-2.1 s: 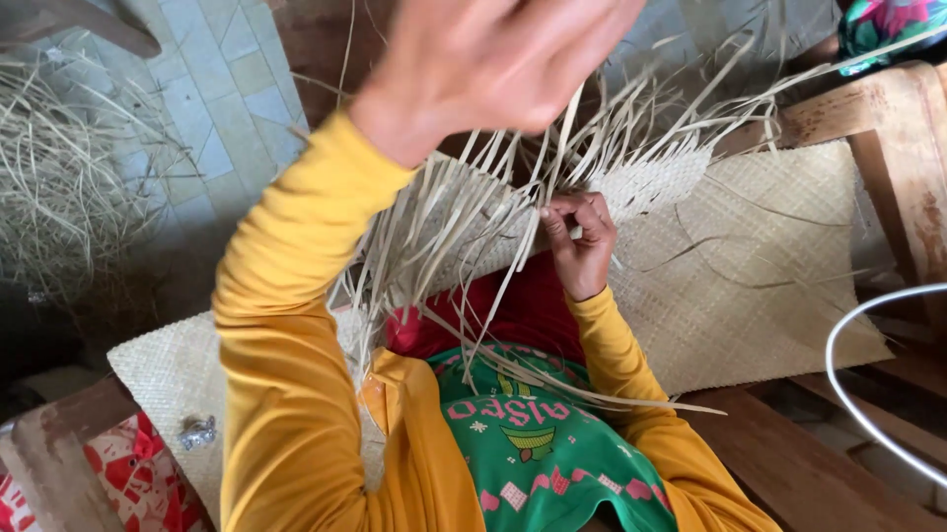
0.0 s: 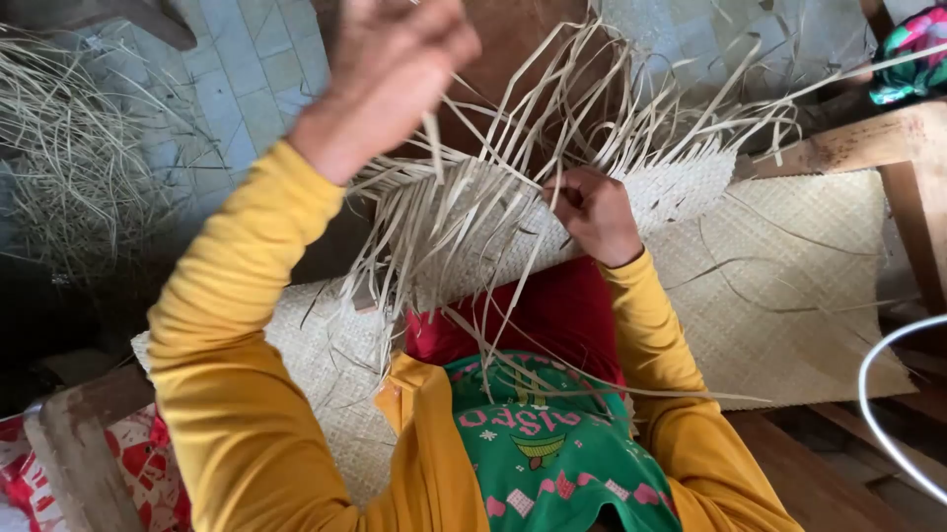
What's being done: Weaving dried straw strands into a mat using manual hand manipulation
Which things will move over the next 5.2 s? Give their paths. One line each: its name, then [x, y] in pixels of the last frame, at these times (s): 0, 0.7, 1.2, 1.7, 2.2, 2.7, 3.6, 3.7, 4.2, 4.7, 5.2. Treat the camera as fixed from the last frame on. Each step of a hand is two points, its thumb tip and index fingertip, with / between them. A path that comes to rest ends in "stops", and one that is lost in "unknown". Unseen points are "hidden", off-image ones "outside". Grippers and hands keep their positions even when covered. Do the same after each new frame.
partly woven straw mat: [536, 222] [531, 216] [527, 210] [539, 224] [544, 229] [550, 226] [550, 231] [549, 237] stops
left hand: [460, 74]/[471, 94] [472, 147]/[468, 152] [470, 151]/[447, 165] [477, 178]/[471, 190] [476, 182]/[470, 196] [475, 181]/[462, 191] [489, 195]/[479, 203] [481, 189]/[477, 207] [496, 194]/[475, 220] [494, 183]/[480, 205] [498, 178]/[495, 201]
right hand: [545, 189]/[542, 192] [538, 184]/[539, 186] [544, 183]/[545, 179] [498, 180]/[498, 164] [505, 175]/[510, 165] [503, 211]/[491, 209] [501, 216]/[495, 215] [503, 216]/[498, 215] [519, 209]/[510, 209] [535, 187]/[527, 178] [525, 184]/[525, 183]

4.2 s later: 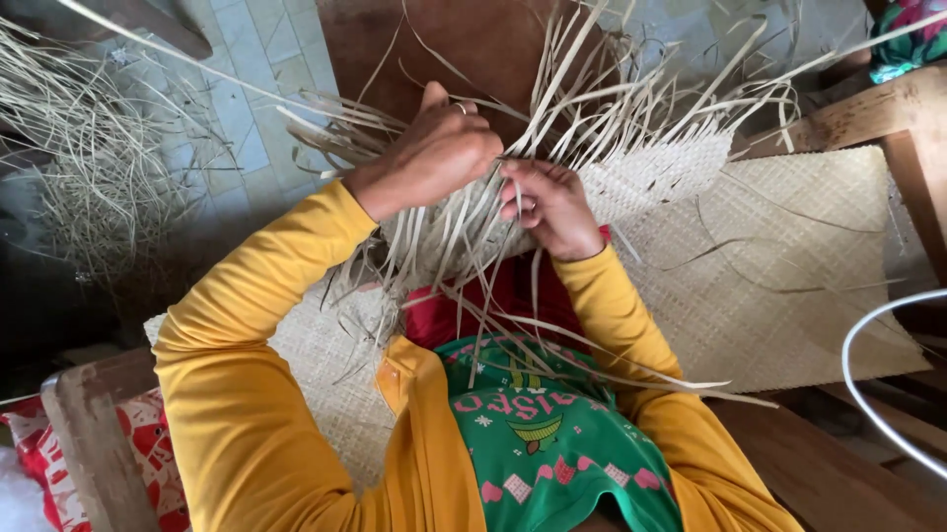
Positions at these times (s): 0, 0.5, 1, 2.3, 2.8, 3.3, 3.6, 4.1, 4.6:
left hand: [487, 155]/[466, 179] [485, 145]/[471, 165] [488, 140]/[486, 162] [491, 149]/[471, 161] [492, 156]/[476, 167] [495, 145]/[469, 159] [494, 140]/[471, 158] [507, 148]/[474, 151] [476, 150]/[481, 164]
right hand: [509, 168]/[501, 169] [523, 143]/[515, 136] [513, 141]/[513, 141] [488, 182]/[485, 187] [518, 171]/[511, 182] [528, 136]/[521, 145] [521, 132]/[523, 134] [498, 186]/[499, 179] [515, 181]/[507, 172]

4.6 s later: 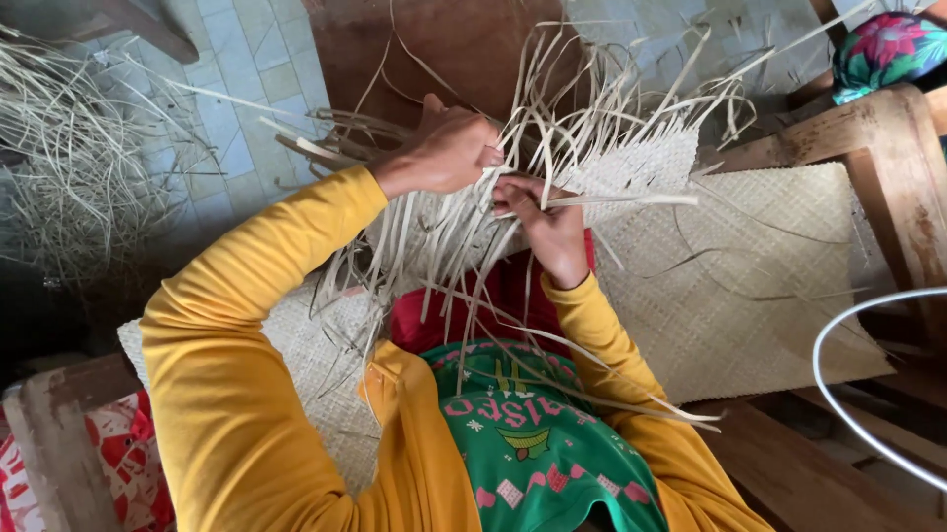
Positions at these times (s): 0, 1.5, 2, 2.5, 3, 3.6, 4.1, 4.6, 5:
left hand: [466, 159]/[471, 172] [503, 171]/[478, 181] [499, 165]/[473, 162] [503, 165]/[482, 174] [506, 170]/[475, 169] [511, 166]/[486, 176] [507, 167]/[484, 171] [519, 172]/[493, 173] [521, 176]/[498, 182]
right hand: [504, 189]/[496, 181] [498, 198]/[500, 198] [513, 199]/[506, 193] [504, 201]/[497, 208] [534, 170]/[532, 181] [508, 200]/[513, 196] [503, 204]/[505, 200] [519, 202]/[509, 199] [532, 195]/[520, 197]

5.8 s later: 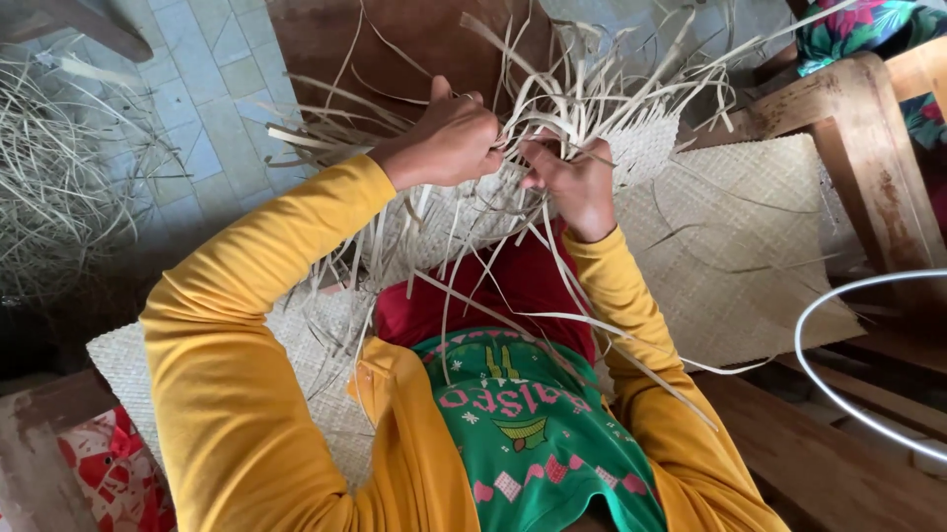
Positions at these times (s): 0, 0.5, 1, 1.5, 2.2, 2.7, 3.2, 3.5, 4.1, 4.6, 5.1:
left hand: [499, 155]/[470, 159] [499, 157]/[481, 158] [518, 161]/[486, 160] [519, 165]/[491, 163] [509, 161]/[485, 160] [519, 148]/[498, 149] [510, 154]/[496, 149] [523, 162]/[505, 150] [534, 175]/[509, 166] [527, 177]/[506, 170] [518, 172]/[500, 167]
right hand: [522, 147]/[524, 167] [504, 191]/[506, 184] [516, 187]/[505, 188] [505, 199]/[507, 199] [525, 155]/[524, 160] [503, 186]/[505, 182] [530, 183]/[536, 175] [517, 193]/[509, 186] [529, 191]/[524, 200] [520, 207]/[516, 208] [551, 166]/[555, 155]

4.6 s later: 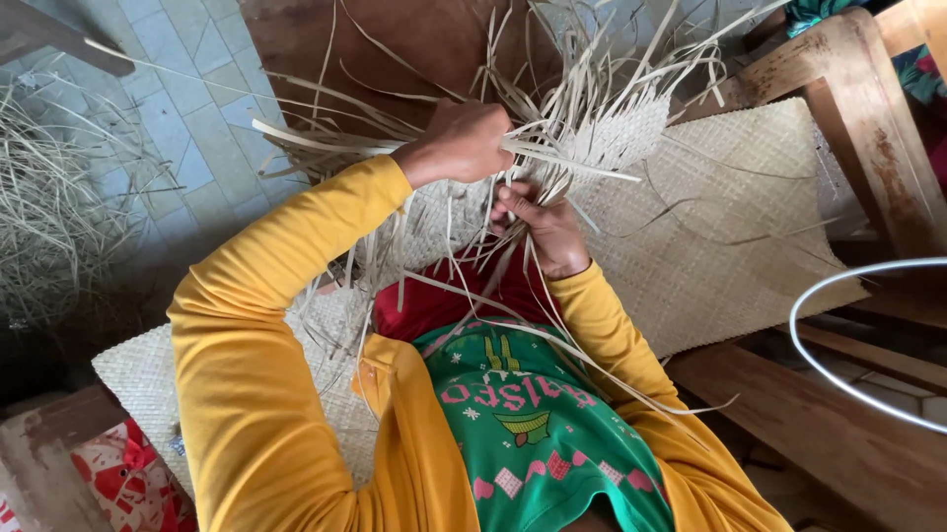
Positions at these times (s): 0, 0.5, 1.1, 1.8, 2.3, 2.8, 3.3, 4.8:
left hand: [510, 163]/[487, 158] [501, 159]/[482, 155] [498, 144]/[478, 141] [511, 150]/[490, 141] [512, 154]/[493, 147] [512, 151]/[489, 140] [514, 149]/[485, 142] [517, 141]/[522, 112]
right hand: [504, 194]/[501, 195] [531, 150]/[534, 139] [505, 175]/[506, 175] [513, 178]/[520, 175] [514, 169]/[512, 173] [528, 143]/[530, 156] [515, 165]/[521, 157] [533, 184]/[535, 160]

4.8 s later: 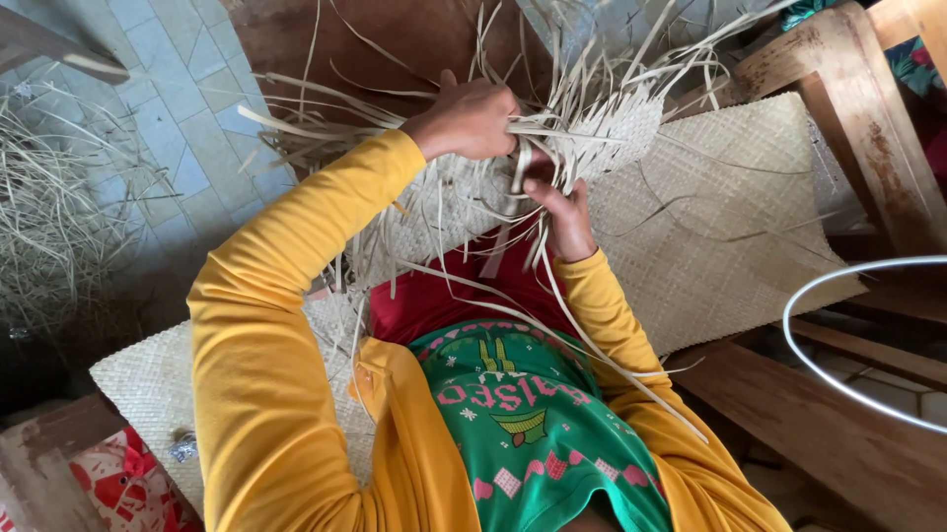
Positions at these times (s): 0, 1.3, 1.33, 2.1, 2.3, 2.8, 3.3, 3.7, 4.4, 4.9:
partly woven straw mat: [496, 183] [494, 182] [497, 186] [493, 184] [493, 188] [498, 180] [492, 169] [482, 169] [482, 170] [480, 178]
left hand: [509, 144]/[514, 115] [529, 101]/[522, 123] [533, 104]/[513, 127] [531, 66]/[542, 22] [537, 62]/outside outside [507, 179]/[519, 133] [491, 252]/[491, 191] [382, 161]/[384, 123] [375, 233]/[385, 219]
right hand: [526, 187]/[528, 163] [456, 332]/[401, 239] [457, 329]/[403, 239] [466, 339]/[411, 280] [594, 370]/[468, 279] [658, 295]/[586, 256] [484, 330]/[464, 322] [493, 186]/[472, 169] [440, 168]/[423, 137] [413, 193]/[374, 185]

